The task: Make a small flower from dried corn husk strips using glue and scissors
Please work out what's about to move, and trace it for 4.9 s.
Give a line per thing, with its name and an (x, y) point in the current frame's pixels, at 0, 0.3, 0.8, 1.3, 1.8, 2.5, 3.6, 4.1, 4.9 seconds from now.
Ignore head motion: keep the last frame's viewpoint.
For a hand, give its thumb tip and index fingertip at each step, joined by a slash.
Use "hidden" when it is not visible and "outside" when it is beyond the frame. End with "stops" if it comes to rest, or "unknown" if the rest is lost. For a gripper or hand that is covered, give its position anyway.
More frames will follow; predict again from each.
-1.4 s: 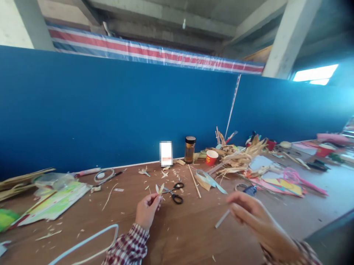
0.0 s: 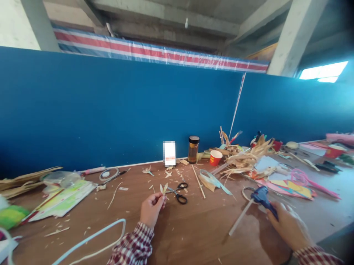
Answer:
small corn husk flower: (164, 191) (162, 189) (159, 187) (158, 185) (163, 187) stops
blue hot glue gun: (262, 197) (267, 189) (206, 185) (180, 203) (182, 200) stops
right hand: (268, 208)/(268, 205) (273, 203)/(274, 196) (204, 196)/(203, 198) (183, 214)/(183, 218) (185, 207)/(186, 219) (185, 208)/(184, 215) stops

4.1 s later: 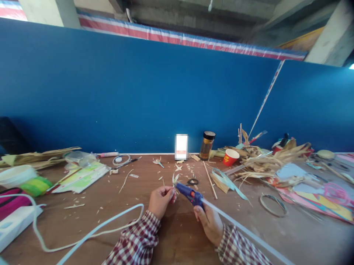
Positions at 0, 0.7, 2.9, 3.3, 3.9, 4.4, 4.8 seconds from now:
small corn husk flower: (175, 181) (175, 181) (161, 174) (159, 172) (161, 172) (167, 176) (175, 182)
blue hot glue gun: (192, 197) (192, 197) (277, 206) stops
small corn husk petal piece: (178, 169) (178, 169) (178, 169) (179, 169) (179, 171) (180, 175) (179, 180)
left hand: (176, 189)/(176, 193) (176, 188)/(176, 191) (164, 181)/(164, 181) (162, 180)/(162, 179) (163, 180)/(163, 180) (170, 183)/(169, 183) (176, 188)/(175, 190)
right hand: (196, 205)/(194, 210) (196, 205)/(195, 211) (184, 165)/(187, 171) (181, 166)/(184, 169) (179, 175)/(182, 174) (182, 175)/(181, 175) (181, 183)/(180, 183)

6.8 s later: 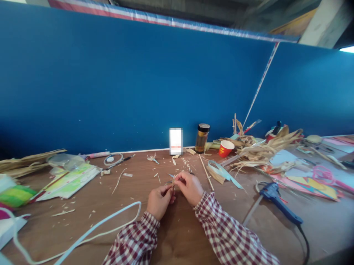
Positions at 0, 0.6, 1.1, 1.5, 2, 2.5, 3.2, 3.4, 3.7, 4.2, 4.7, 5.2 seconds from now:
small corn husk flower: (174, 185) (173, 185) (171, 179) (172, 178) (172, 179) (171, 179) (171, 182) (171, 186) (171, 185) (171, 181) stops
left hand: (175, 189)/(177, 189) (174, 187)/(176, 193) (172, 186)/(175, 186) (172, 185)/(174, 185) (167, 182)/(166, 178) (172, 185)/(171, 183) (168, 183)/(169, 179) (167, 183)/(167, 180) (167, 182)/(165, 179) (172, 185)/(170, 184) stops
right hand: (176, 181)/(176, 182) (176, 181)/(176, 182) (174, 182)/(177, 175) (173, 182)/(177, 175) (175, 181)/(178, 174) (174, 184)/(176, 177) (173, 187)/(171, 183) (172, 185)/(172, 185) (171, 184)/(172, 185) (174, 182)/(174, 182) stops

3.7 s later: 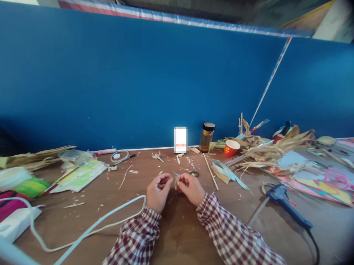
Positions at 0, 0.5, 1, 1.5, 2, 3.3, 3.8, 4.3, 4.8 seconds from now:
left hand: (172, 180)/(170, 176) (177, 183)/(175, 182) (178, 184)/(177, 185) (177, 184)/(178, 183) (177, 184)/(177, 183) (173, 181)/(173, 180) stops
right hand: (176, 182)/(177, 183) (178, 180)/(178, 180) (179, 180)/(178, 180) (177, 181)/(179, 178) (178, 182)/(182, 178) (176, 184)/(177, 182) (175, 182)/(176, 184) (173, 186)/(175, 191) (174, 183)/(175, 189)

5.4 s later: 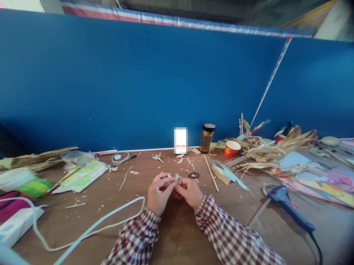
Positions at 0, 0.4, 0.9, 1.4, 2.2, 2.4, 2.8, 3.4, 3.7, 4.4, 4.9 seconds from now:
small corn husk flower: (176, 180) (176, 179) (174, 182) (176, 187) (173, 190) (175, 181) stops
left hand: (174, 183)/(175, 180) (176, 186)/(178, 183) (164, 178)/(167, 173) (174, 184)/(176, 181) (173, 181)/(175, 183) (165, 176)/(169, 180) (177, 183)/(180, 192) (179, 186)/(180, 195) stops

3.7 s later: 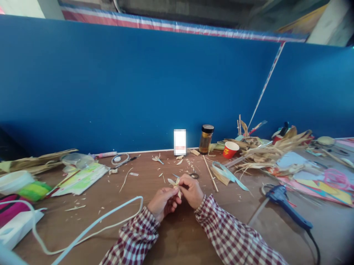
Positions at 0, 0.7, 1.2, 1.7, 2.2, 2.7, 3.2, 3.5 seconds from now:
small corn husk flower: (175, 185) (176, 185) (177, 183) (176, 180) (176, 180) (176, 178) stops
left hand: (179, 187)/(180, 196) (179, 186)/(181, 195) (181, 188)/(181, 194) (173, 181)/(177, 188) (178, 186)/(180, 184) (176, 185)/(177, 184) (176, 185)/(177, 184) (175, 184)/(177, 180)
right hand: (177, 185)/(178, 190) (177, 185)/(175, 190) (178, 183)/(175, 186) (178, 182)/(177, 182) (179, 183)/(184, 179) (177, 185)/(177, 183) (176, 187)/(176, 185) (176, 186)/(176, 181)

